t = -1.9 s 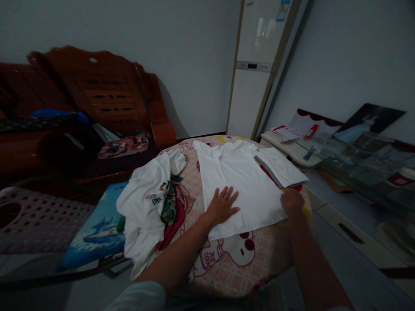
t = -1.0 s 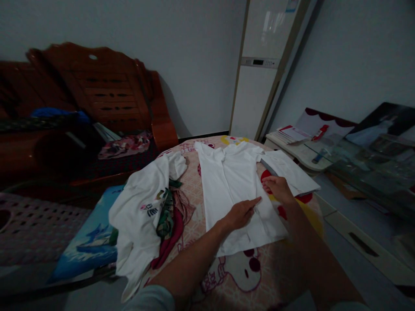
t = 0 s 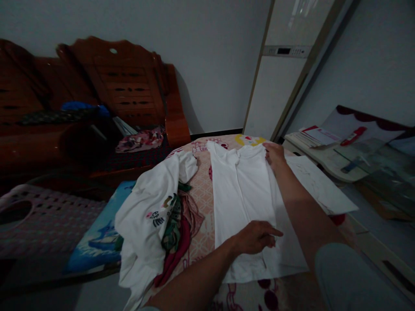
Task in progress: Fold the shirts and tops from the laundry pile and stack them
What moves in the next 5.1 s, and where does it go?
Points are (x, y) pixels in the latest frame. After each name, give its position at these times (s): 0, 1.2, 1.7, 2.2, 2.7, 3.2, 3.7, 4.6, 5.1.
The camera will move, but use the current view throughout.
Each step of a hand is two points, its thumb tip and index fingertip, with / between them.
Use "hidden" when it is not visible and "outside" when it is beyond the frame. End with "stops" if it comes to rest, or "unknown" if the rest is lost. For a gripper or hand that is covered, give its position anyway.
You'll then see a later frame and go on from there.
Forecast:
left hand: (272, 239)/(286, 237) (278, 241)/(280, 242) (278, 242)/(281, 243) (278, 242)/(280, 242) (276, 247)/(276, 248) (266, 223)/(269, 215) (276, 237)/(283, 238) (271, 250)/(278, 252) (283, 266)/(281, 268)
right hand: (263, 144)/(263, 145) (258, 160)/(259, 159) (260, 162)/(259, 163) unknown

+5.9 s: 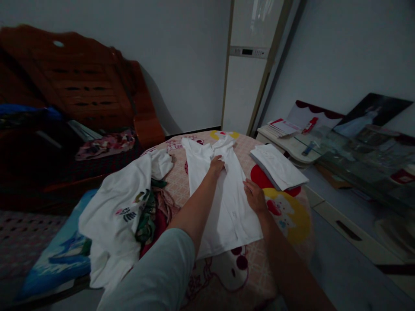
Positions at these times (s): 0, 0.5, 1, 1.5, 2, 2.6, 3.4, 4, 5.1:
left hand: (226, 162)/(224, 156) (227, 159)/(227, 155) (218, 161)/(221, 155) (222, 164)/(222, 158) (218, 196)/(224, 191) (222, 198)/(228, 196) (227, 217)/(230, 205) (215, 251)/(229, 237) (203, 254)/(216, 243)
right hand: (245, 187)/(241, 183) (242, 188)/(238, 180) (237, 191)/(237, 180) (234, 194)/(234, 183) (244, 189)/(243, 192) (238, 199)/(235, 200) (245, 232)/(244, 230) (239, 235)/(229, 231) (236, 239)/(227, 243)

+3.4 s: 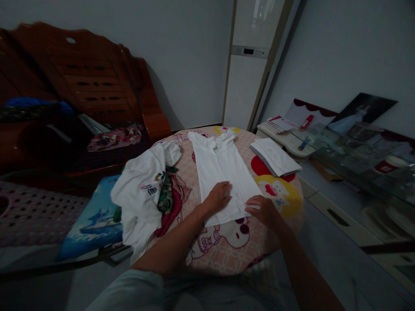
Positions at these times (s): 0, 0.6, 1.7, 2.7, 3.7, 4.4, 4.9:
plain white T-shirt: (221, 173) (223, 173) (224, 174) (223, 172) (222, 173) (217, 157) (219, 164)
left hand: (230, 198)/(233, 188) (221, 222)/(233, 211) (211, 224)/(222, 216) (231, 218)/(236, 210) (213, 215)/(224, 209) (209, 185)/(215, 177) (206, 193)/(214, 189)
right hand: (246, 208)/(245, 207) (241, 210)/(232, 207) (238, 213)/(231, 215) (247, 211)/(243, 213) (264, 201)/(256, 198) (239, 177)/(232, 172) (245, 186)/(241, 186)

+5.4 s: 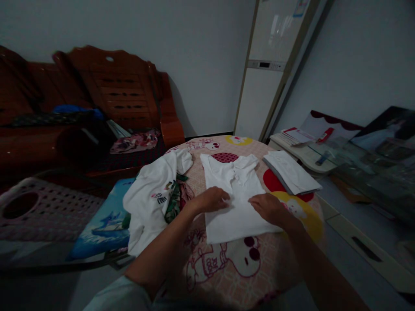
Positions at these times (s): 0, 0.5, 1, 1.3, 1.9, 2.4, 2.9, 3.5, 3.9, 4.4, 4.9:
plain white T-shirt: (237, 195) (232, 200) (231, 202) (230, 199) (229, 199) (229, 198) (230, 201) (231, 201) (230, 201) (232, 202) (235, 203)
left hand: (226, 206)/(230, 203) (221, 168)/(225, 162) (222, 172)/(225, 168) (217, 174)/(220, 171) (212, 173)/(215, 173) (209, 170)/(207, 174) (204, 166)/(210, 166) (202, 160)/(205, 156) (214, 166)/(217, 165) stops
right hand: (253, 204)/(249, 205) (236, 166)/(231, 161) (235, 172)/(233, 164) (229, 170)/(226, 169) (222, 177)/(221, 175) (222, 181)/(215, 177) (226, 185)/(214, 180) (226, 185)/(215, 180) (231, 178)/(221, 173) (243, 160)/(239, 157) (246, 158)/(245, 157)

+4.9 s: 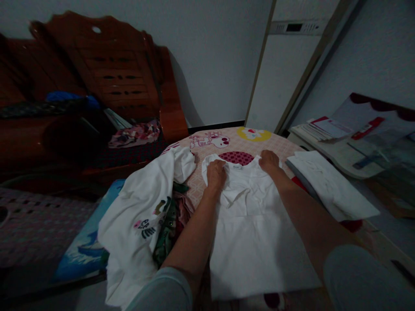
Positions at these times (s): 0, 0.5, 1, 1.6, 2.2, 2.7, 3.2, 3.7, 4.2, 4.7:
left hand: (221, 169)/(225, 164) (212, 166)/(213, 161) (214, 166)/(213, 158) (203, 168)/(199, 154) (203, 159)/(203, 158) (200, 157)/(200, 156) (199, 162)/(199, 159) (201, 158)/(201, 157) (200, 155)/(200, 152) (208, 160)/(208, 153)
right hand: (264, 159)/(262, 157) (263, 156)/(260, 153) (243, 167)/(237, 166) (236, 192)/(229, 193) (224, 195)/(218, 197) (231, 159)/(230, 163) unknown

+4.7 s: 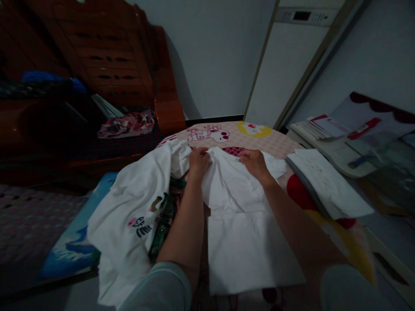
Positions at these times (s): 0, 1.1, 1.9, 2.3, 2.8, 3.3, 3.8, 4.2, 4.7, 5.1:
left hand: (207, 154)/(207, 148) (234, 172)/(237, 168) (241, 174)/(241, 168) (234, 167)/(236, 157) (213, 169)/(208, 168) (225, 156)/(223, 153) (216, 153)/(217, 150) (218, 165)/(221, 157) (222, 165)/(221, 156) (222, 165)/(221, 155)
right hand: (241, 158)/(235, 157) (264, 150)/(262, 150) (262, 151)/(257, 149) (252, 157)/(246, 157) (248, 168)/(245, 169) (245, 167)/(241, 167) (240, 172)/(246, 160) (240, 177)/(242, 160) (246, 171)/(247, 166) (258, 167)/(255, 169)

